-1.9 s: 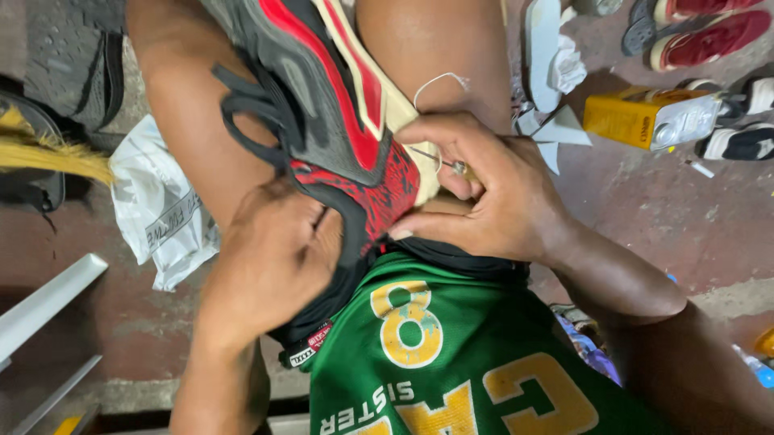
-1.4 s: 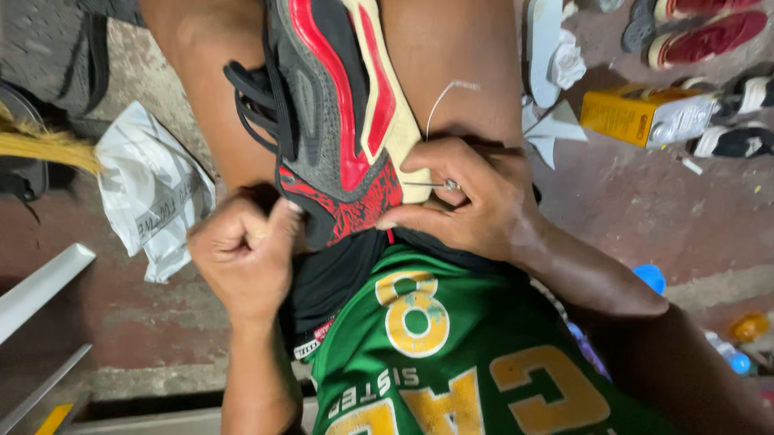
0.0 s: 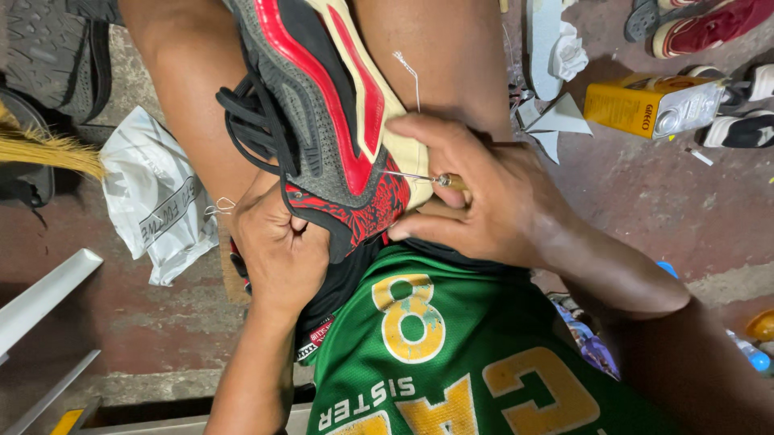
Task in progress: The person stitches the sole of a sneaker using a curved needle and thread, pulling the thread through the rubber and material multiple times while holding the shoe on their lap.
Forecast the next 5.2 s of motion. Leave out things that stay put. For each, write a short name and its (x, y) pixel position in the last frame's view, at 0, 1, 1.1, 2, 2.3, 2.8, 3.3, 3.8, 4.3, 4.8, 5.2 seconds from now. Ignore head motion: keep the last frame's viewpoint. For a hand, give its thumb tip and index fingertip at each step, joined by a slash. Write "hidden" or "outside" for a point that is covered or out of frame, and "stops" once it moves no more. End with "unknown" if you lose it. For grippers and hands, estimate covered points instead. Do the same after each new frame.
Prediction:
gray, red and cream sneaker: (327, 103) (327, 105) (325, 105) (312, 107) (306, 105) (336, 104) (325, 106) (320, 104) (315, 98) (303, 102) (305, 105)
wooden-handled stitching awl: (444, 180) (487, 166) (495, 167) (408, 146) (398, 114) (579, 98) (453, 200) (436, 193) (420, 179) (394, 172) (381, 177)
white thread: (417, 85) (443, 180) (443, 181) (230, 214) (227, 214) (451, 133) stops
left hand: (318, 197)/(304, 214) (315, 209)/(320, 185) (322, 210)/(328, 200) (325, 208)/(329, 215) (314, 204)/(315, 209) (139, 225)/(124, 214) (365, 211)/(354, 204) (364, 209)/(356, 199) (366, 204)/(353, 196) (366, 202)/(353, 191) (365, 196)/(353, 183)
right hand: (399, 237)/(406, 124) (466, 181)/(471, 170) (465, 182)/(475, 173) (355, 132)/(397, 146) (357, 116)/(391, 136) (592, 68)/(553, 82) (460, 204)/(432, 182) (452, 204)/(424, 180) (453, 209)/(421, 172) (445, 195)/(409, 166) (422, 195)/(413, 174)

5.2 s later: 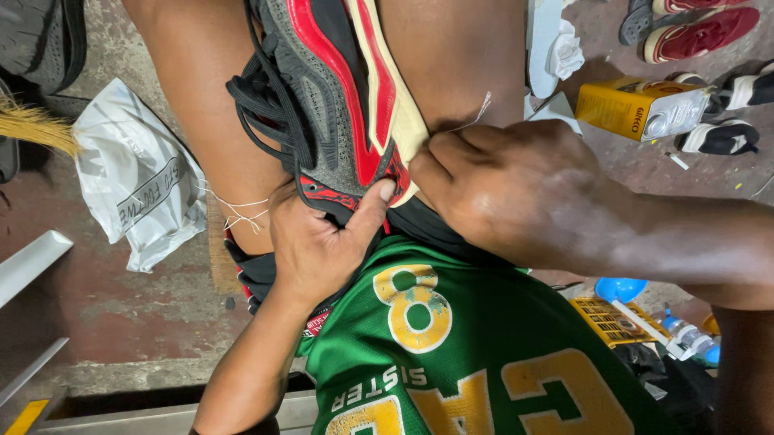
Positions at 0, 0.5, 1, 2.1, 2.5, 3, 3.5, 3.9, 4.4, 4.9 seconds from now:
gray, red and cream sneaker: (333, 87) (345, 91) (350, 98) (351, 94) (350, 98) (350, 89) (347, 86) (348, 86) (345, 88) (337, 98)
wooden-handled stitching awl: (408, 168) (437, 162) (441, 174) (442, 170) (428, 177) (435, 171) (442, 165) (449, 161) (457, 162) (464, 164)
white thread: (469, 123) (498, 91) (297, 228) (481, 113) (494, 90) (496, 80) (492, 83) (498, 82) (495, 81) (455, 122)
left hand: (388, 187)/(375, 173) (316, 226)/(341, 184) (271, 244)/(269, 250) (358, 191)/(361, 160) (362, 187)/(363, 162) (356, 191)/(365, 169) (353, 189)/(356, 160) (351, 191)/(353, 166) (353, 192)/(354, 167) (315, 182)/(319, 171)
right hand: (450, 189)/(442, 167) (450, 178)/(467, 164) (454, 185)/(480, 173) (469, 182)/(471, 173) (456, 186)/(462, 171) (438, 183)/(498, 151) (493, 173)/(490, 161) (475, 160)/(477, 164) (442, 175)/(484, 144) (478, 184)/(521, 151)

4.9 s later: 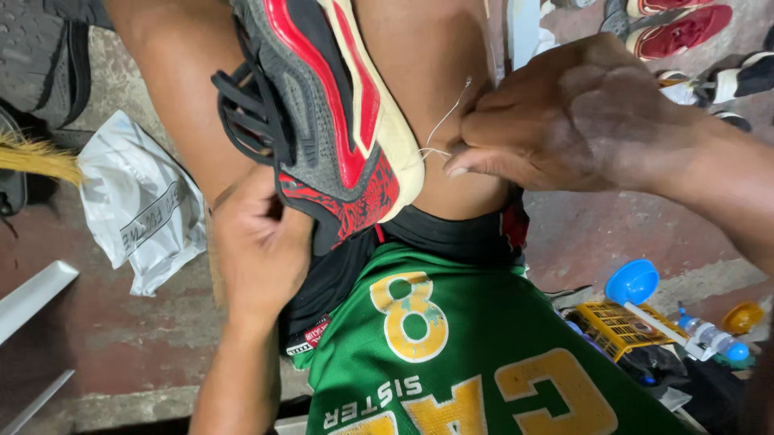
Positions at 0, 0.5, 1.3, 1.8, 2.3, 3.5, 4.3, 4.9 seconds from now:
gray, red and cream sneaker: (324, 97) (340, 93) (351, 91) (353, 94) (338, 99) (344, 99) (341, 98) (332, 99)
wooden-handled stitching awl: (450, 153) hidden hidden (454, 188) (466, 183) hidden hidden (439, 178)
white thread: (443, 120) (457, 121) (464, 128) (463, 123) (461, 122) (455, 111) (434, 97) (419, 102)
left hand: (306, 178)/(310, 168) (418, 186)/(418, 156) (430, 174)/(424, 160) (405, 191)/(413, 175) (381, 213)/(390, 184) (455, 221)/(412, 101) (386, 211)/(370, 167) (298, 206)/(268, 239)
right hand: (464, 172)/(503, 138) (462, 202)/(499, 162) (470, 202)/(498, 160) (474, 191)/(481, 163) (473, 189)/(483, 169) (499, 59)/(524, 53) (470, 199)/(448, 155) (381, 219)/(393, 157)

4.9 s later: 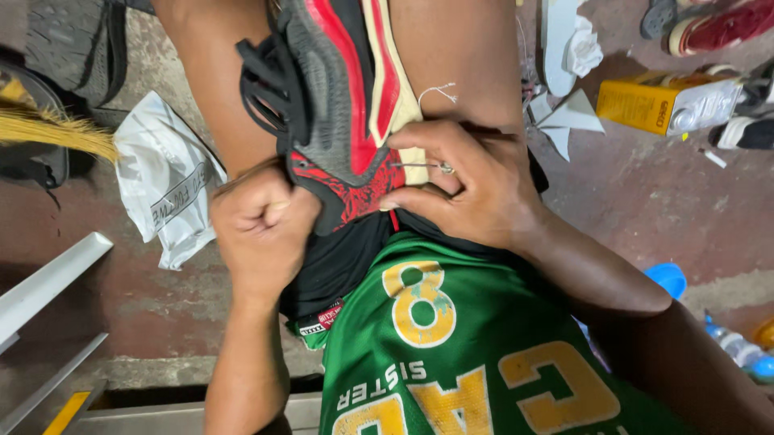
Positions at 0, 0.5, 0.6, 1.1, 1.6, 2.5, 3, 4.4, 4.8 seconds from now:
gray, red and cream sneaker: (342, 82) (350, 61) (342, 48) (344, 58) (340, 58) (323, 32) (346, 59) (343, 67) (341, 66)
wooden-handled stitching awl: (443, 167) (451, 147) (456, 139) (469, 115) (499, 140) (388, 119) (451, 103) (441, 157) (438, 157)
white thread: (431, 89) (442, 62) (446, 50) (440, 114) (447, 151) (242, 177) (241, 181) (442, 81) (442, 81)
left hand: (304, 187)/(274, 217) (233, 168)/(232, 168) (306, 178)/(309, 154) (335, 186)/(346, 174) (326, 176)/(299, 196) (365, 168)/(368, 161) (356, 163)/(364, 146) (369, 182)/(374, 159) (371, 181)/(373, 158)
right hand: (383, 204)/(398, 143) (391, 191)/(408, 119) (405, 196)/(418, 93) (473, 143)/(446, 61) (467, 157)/(475, 148) (393, 121)/(404, 116) (417, 109)/(433, 112) (480, 176)/(445, 145) (465, 183)/(441, 151)

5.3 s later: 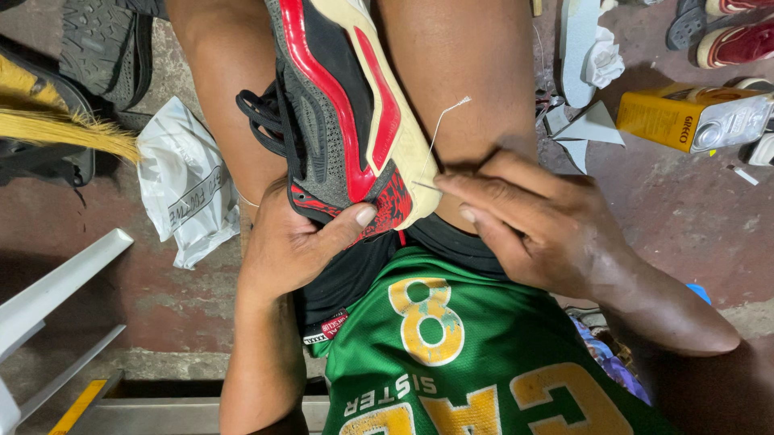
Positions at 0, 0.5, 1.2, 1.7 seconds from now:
wooden-handled stitching awl: (440, 190) (431, 186) (426, 182) (422, 173)

